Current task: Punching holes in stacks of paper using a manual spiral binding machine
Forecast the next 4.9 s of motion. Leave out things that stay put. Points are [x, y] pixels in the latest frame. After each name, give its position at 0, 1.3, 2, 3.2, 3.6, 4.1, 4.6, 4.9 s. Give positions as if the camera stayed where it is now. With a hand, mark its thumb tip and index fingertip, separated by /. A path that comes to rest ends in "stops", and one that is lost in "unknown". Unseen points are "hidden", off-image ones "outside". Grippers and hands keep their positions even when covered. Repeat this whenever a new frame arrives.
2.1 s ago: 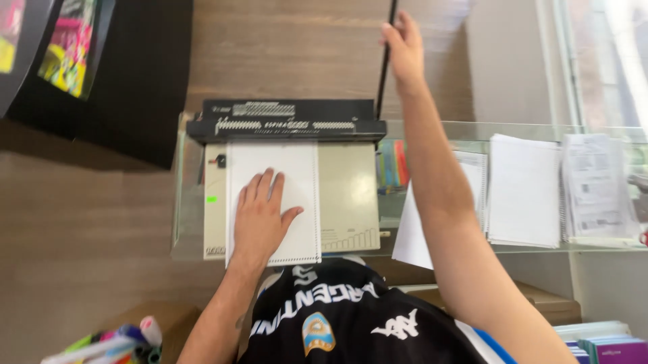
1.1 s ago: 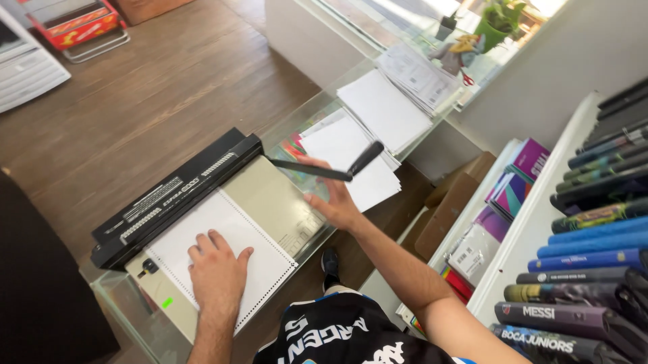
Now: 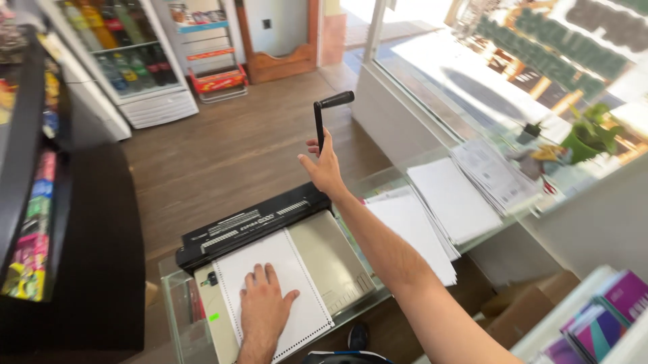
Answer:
black binding machine lever: [320, 136] [323, 167] stops
batch of white punched sheets: [273, 293] [381, 277] [450, 195] [454, 192] stops
left hand: [298, 292]/[266, 265] [378, 302]/[364, 265] [367, 269]/[353, 255] [343, 340]/[328, 331] [340, 315]/[325, 305] [343, 298]/[326, 286] [342, 326]/[320, 312] [368, 359]/[353, 354]
right hand: [301, 158]/[318, 129] [404, 280]/[406, 276] [476, 201]/[482, 190] [434, 305]/[433, 309] [462, 315]/[460, 317] [480, 324]/[480, 326] [466, 318]/[464, 320] [450, 330]/[447, 329]

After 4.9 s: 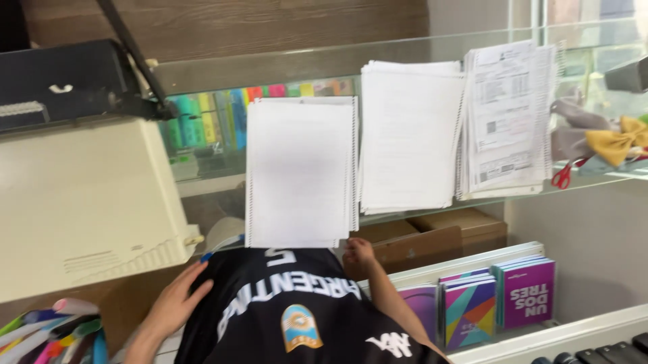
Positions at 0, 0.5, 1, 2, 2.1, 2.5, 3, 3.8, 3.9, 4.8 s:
batch of printed punched sheets: [298, 174] [298, 174] [298, 174] [298, 174] [298, 174] [313, 185] [315, 189] [81, 223] [95, 229] [84, 216]
left hand: [210, 282]/[207, 263] [152, 252]/[151, 240] [143, 238]/[130, 211] [150, 242]/[144, 213] [152, 250]/[148, 222] [135, 300]/[139, 280] [60, 324]/[64, 307] [65, 331]/[29, 270] [98, 295]/[75, 237] [97, 237]/[49, 187]
right hand: [349, 241]/[347, 239] [348, 238]/[344, 238] [355, 239]/[351, 239] [409, 241]/[404, 243] [330, 243]/[335, 229] [303, 251]/[290, 235] [318, 250]/[303, 242] [173, 265]/[188, 245] [153, 286]/[169, 263] [182, 290]/[184, 268]

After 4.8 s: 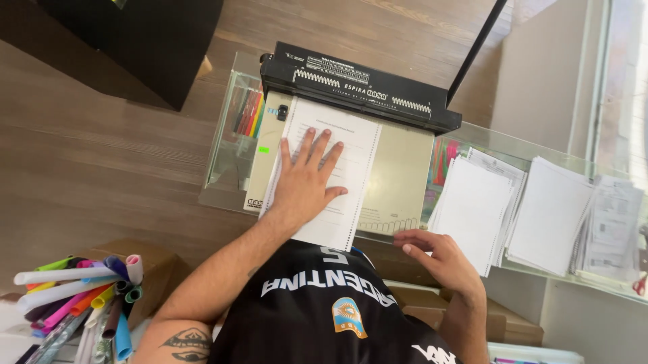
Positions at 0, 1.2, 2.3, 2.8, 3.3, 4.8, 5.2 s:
black binding machine lever: [481, 38] [481, 38] [485, 207] [424, 233] [499, 182] [512, 51] [512, 51]
batch of printed punched sheets: [322, 174] [315, 169] [312, 160] [310, 159] [317, 159] [330, 178] [375, 211]
left hand: [345, 190]/[341, 145] [344, 166]/[333, 144] [333, 187]/[332, 147] [333, 187]/[332, 149] [334, 186]/[334, 145] [336, 212]/[348, 167] [371, 255]/[387, 211]
right hand: [405, 249]/[394, 236] [520, 53]/[517, 40] [437, 211]/[488, 188] [392, 245]/[432, 236] [459, 166]/[512, 161] [371, 238]/[355, 232] [399, 242]/[396, 236]

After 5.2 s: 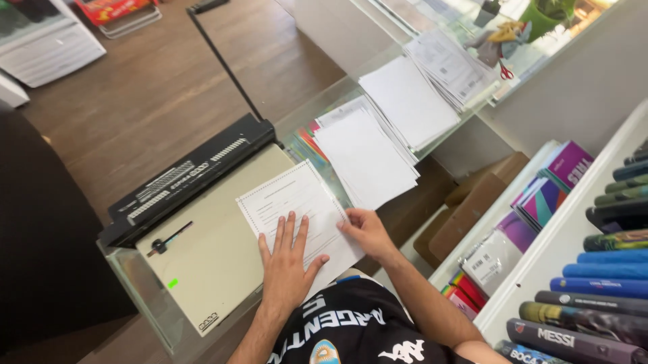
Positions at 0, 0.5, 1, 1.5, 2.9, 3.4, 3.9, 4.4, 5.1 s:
black binding machine lever: [221, 59] [221, 59] [221, 59] [221, 59] [221, 59] [223, 54] [234, 49] [324, 133] [341, 195]
batch of printed punched sheets: [302, 224] [339, 194] [276, 225] [245, 238] [236, 240] [236, 242] [240, 244] [236, 244] [233, 243]
left hand: [326, 254]/[303, 217] [280, 224]/[274, 212] [309, 248]/[280, 229] [272, 250]/[239, 240] [250, 228]/[212, 224] [247, 229]/[212, 224] [248, 232]/[215, 226] stops
right hand: [338, 223]/[334, 222] [371, 179]/[368, 174] [278, 208]/[264, 195] [261, 243]/[237, 221] [250, 197]/[241, 194] [227, 58]/[232, 46] [230, 82]/[235, 43] [299, 175]/[306, 120] [335, 220]/[344, 185]

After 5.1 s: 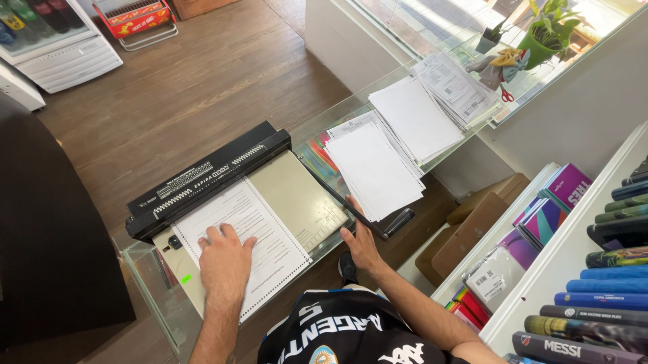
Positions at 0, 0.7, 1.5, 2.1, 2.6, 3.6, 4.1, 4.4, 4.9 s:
black binding machine lever: [346, 204] [271, 68] [274, 114] stops
batch of printed punched sheets: [239, 248] [246, 246] [260, 248] [326, 203] [469, 94] [417, 117] stops
batch of printed punched forms: [374, 170] [374, 170] [374, 170] [374, 170] [374, 170] [374, 170] [368, 177] [371, 173] [338, 169]
left hand: [253, 239]/[221, 228] [259, 238]/[222, 225] [287, 251]/[248, 228] [351, 216]/[316, 193] [325, 200]/[303, 191] [330, 199]/[308, 189] [395, 224]/[400, 206] [388, 218]/[398, 206] [295, 202]/[280, 199]
right hand: [340, 228]/[349, 195] [252, 104]/[272, 65] [304, 266]/[287, 249] [350, 197]/[351, 192] [489, 82]/[489, 76] [396, 134]/[401, 121] [397, 133]/[402, 120] [401, 124]/[404, 118] [416, 160]/[410, 171]

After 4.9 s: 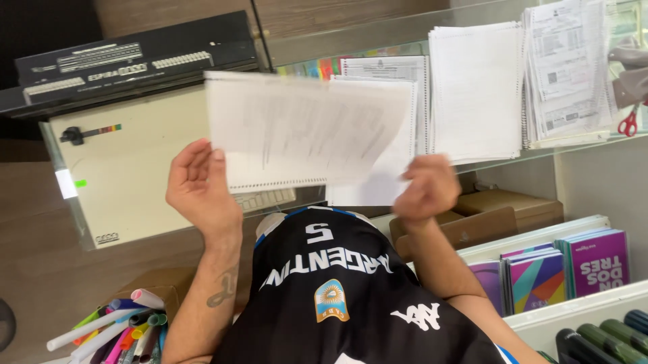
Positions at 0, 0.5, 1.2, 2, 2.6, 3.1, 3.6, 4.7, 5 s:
black binding machine lever: [259, 25] [259, 25] [259, 25] [259, 25] outside [272, 156] [299, 187] outside outside
batch of printed punched forms: [304, 131] [241, 168] [181, 160] [172, 165] [171, 168] [171, 161] [173, 158] [183, 157] [191, 179]
left hand: [224, 152]/[202, 142] [220, 273]/[221, 276] [134, 261]/[139, 259] [199, 182]/[168, 153] [192, 172]/[177, 153] [197, 176]/[174, 149] [201, 177]/[175, 149] [215, 182]/[172, 143] [228, 223]/[203, 179]
right hand: [414, 167]/[401, 173] [224, 205]/[212, 170] [154, 201]/[145, 156] [171, 73]/[154, 26] outside [233, 175]/[251, 123] [284, 211]/[314, 180] outside [169, 143]/[146, 132]

